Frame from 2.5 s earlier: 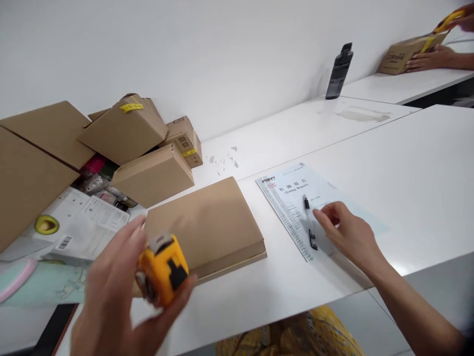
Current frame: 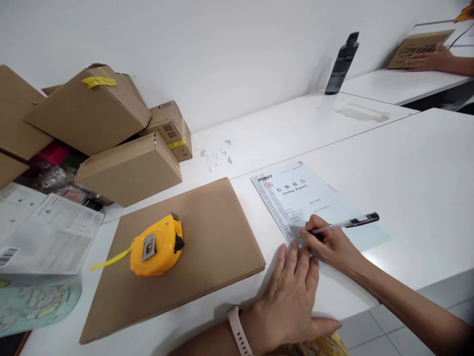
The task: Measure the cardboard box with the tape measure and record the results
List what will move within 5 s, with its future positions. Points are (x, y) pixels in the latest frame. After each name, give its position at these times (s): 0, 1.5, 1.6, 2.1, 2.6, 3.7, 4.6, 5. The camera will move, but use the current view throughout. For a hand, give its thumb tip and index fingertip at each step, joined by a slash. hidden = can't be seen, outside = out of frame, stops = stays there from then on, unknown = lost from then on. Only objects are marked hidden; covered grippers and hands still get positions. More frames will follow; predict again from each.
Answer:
black and clear pen: (341, 225) (341, 223) (341, 223) (341, 223) (341, 223) (341, 222) (342, 222) (335, 244)
right hand: (299, 230)/(310, 238) (299, 229)/(313, 237) (299, 229)/(314, 237) (301, 229)/(314, 237) (301, 228)/(313, 237) (303, 228)/(315, 236) (303, 228)/(316, 236) (315, 218)/(306, 212)

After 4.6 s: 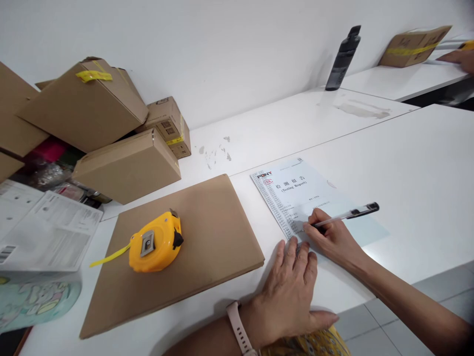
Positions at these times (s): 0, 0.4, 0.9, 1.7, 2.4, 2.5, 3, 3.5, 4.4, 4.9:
yellow tape measure: (156, 243) (156, 243) (173, 231) (186, 288) (101, 252) (103, 252) (103, 250) (98, 252) (217, 337) outside
black and clear pen: (341, 218) (334, 239) (294, 238) stops
left hand: (347, 322)/(314, 253) (348, 324)/(315, 254) (187, 247)/(159, 217) outside/(159, 269) (71, 259)/(90, 250) (69, 260)/(88, 250) (76, 254)/(93, 248) (74, 256)/(89, 250) outside/(199, 346) outside
right hand: (302, 225)/(314, 232) (314, 214)/(305, 208) (319, 212)/(310, 200) (289, 294)/(276, 299) unknown

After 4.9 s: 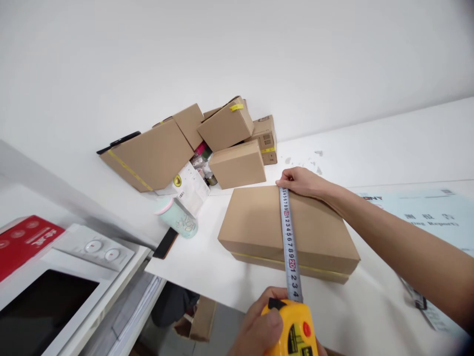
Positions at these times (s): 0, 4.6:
yellow tape measure: (292, 330) (261, 249)
left hand: (273, 308)/(295, 302) (282, 250)/(258, 216)
right hand: (278, 184)/(288, 187) (412, 236)/(433, 247)

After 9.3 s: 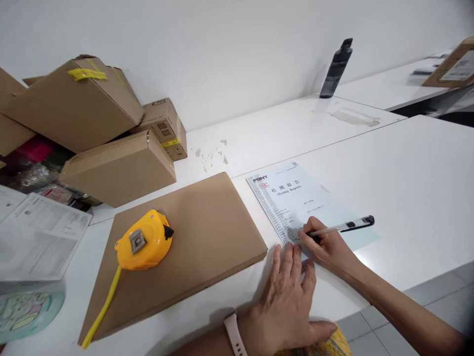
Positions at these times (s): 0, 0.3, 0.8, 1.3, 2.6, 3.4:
black and clear pen: (336, 228) (337, 229) (336, 228) (337, 228) (338, 227) (309, 234)
left hand: (347, 332)/(310, 261) (347, 332)/(310, 260) (348, 335)/(310, 261) (345, 330)/(310, 261) (345, 332)/(310, 260) (348, 332)/(325, 273)
right hand: (298, 231)/(308, 241) (298, 230)/(308, 240) (298, 231)/(309, 240) (298, 231)/(309, 239) (298, 230)/(311, 240) (321, 217)/(306, 198)

